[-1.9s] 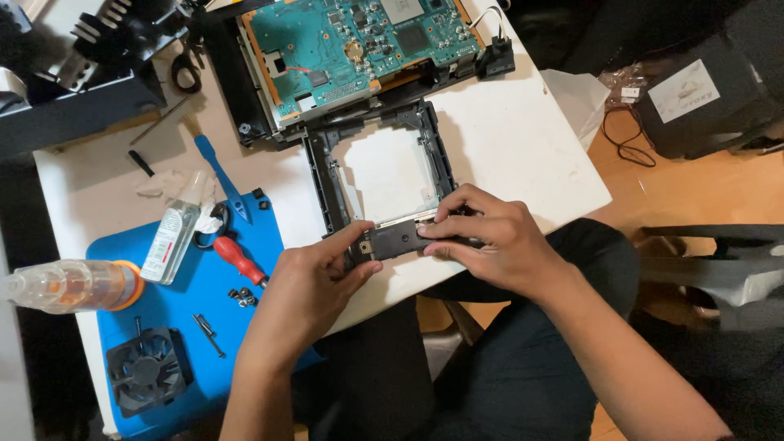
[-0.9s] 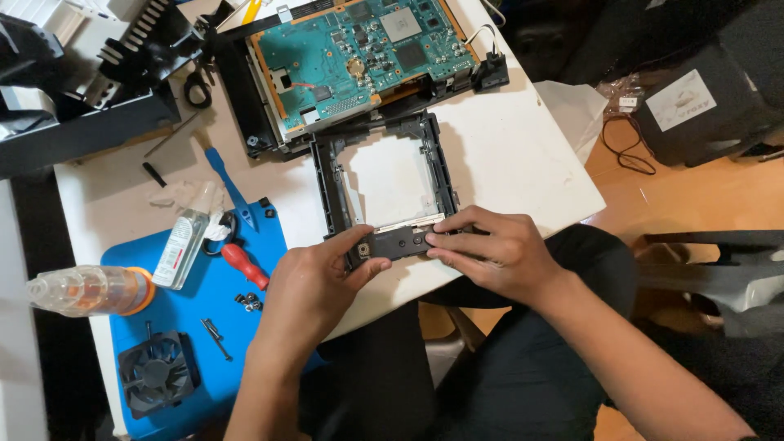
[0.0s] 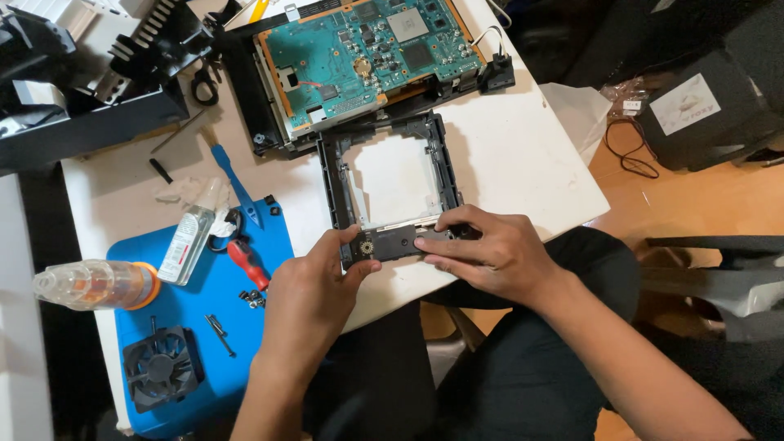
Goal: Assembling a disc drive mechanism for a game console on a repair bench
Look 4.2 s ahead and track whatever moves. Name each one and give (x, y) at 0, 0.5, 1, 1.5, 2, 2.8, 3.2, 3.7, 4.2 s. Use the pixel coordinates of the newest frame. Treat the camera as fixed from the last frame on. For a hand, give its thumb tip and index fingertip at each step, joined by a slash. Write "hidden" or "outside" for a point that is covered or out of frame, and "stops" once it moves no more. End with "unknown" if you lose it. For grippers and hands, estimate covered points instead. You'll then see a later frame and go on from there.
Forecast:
left hand: (376, 266)/(354, 233) (372, 269)/(358, 228) (362, 274)/(347, 227) (365, 268)/(359, 226) (351, 268)/(337, 249) (348, 276)/(350, 245) (356, 270)/(335, 240) (356, 270)/(341, 240) (355, 270)/(341, 246)
right hand: (429, 255)/(418, 246) (428, 250)/(415, 241) (429, 247)/(417, 237) (433, 244)/(412, 233) (409, 255)/(409, 235) (380, 257)/(374, 237) (383, 259)/(369, 231) (384, 258)/(363, 223) (372, 268)/(349, 231)

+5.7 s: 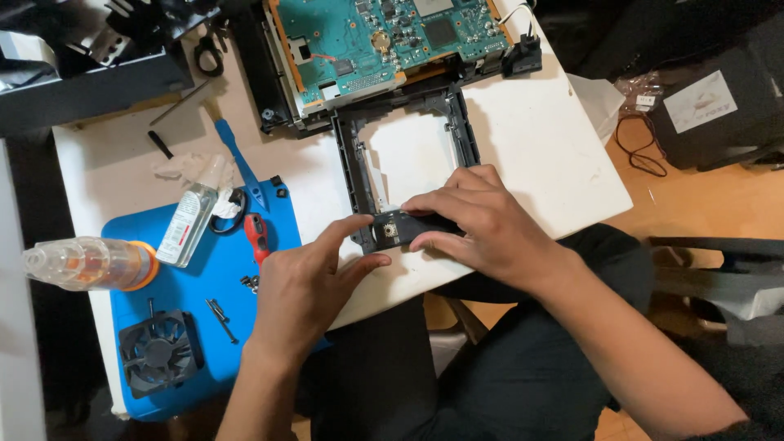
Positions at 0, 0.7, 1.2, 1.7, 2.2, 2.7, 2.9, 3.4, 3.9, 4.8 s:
dark metal drive mechanism plate: (418, 225) (431, 223) (429, 224) (426, 226) (422, 225) (424, 227) (424, 225) (423, 226) (431, 225) (437, 223)
left hand: (384, 262)/(364, 221) (395, 250)/(390, 220) (409, 247)/(410, 221) (395, 252)/(402, 229) (363, 245)/(395, 209) (334, 215)/(333, 211) (348, 220)/(341, 231) (381, 244)/(386, 249) (397, 237)/(411, 227) (390, 222)/(412, 204)
right hand: (413, 252)/(408, 207) (484, 231)/(475, 221) (476, 226)/(464, 226) (439, 251)/(432, 235) (437, 241)/(414, 234) (426, 242)/(410, 237) (424, 242)/(414, 239) (421, 242)/(414, 232) (427, 240)/(444, 202) (421, 245)/(437, 208)

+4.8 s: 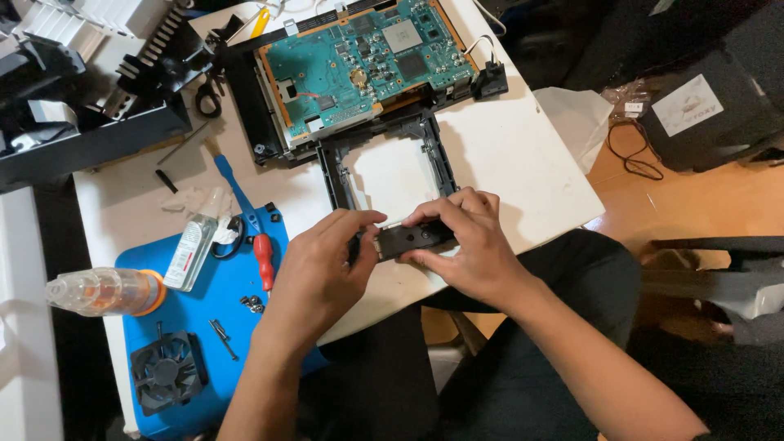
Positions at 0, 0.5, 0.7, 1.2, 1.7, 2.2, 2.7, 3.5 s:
dark metal drive mechanism plate: (410, 238) (422, 236) (424, 235) (407, 242) (403, 243) (400, 244) (398, 244) (390, 245)
left hand: (367, 239)/(385, 222) (409, 240)/(404, 238) (410, 235)/(396, 237) (363, 207)/(379, 170) (326, 238)/(334, 210) (399, 278)/(365, 226) (385, 267)/(363, 226) (333, 266)/(330, 254)
right hand: (401, 259)/(412, 224) (401, 257)/(413, 207) (403, 259)/(416, 200) (405, 255)/(417, 247) (404, 256)/(402, 243) (400, 261)/(386, 241) (395, 259)/(384, 247) (363, 364)/(349, 341)

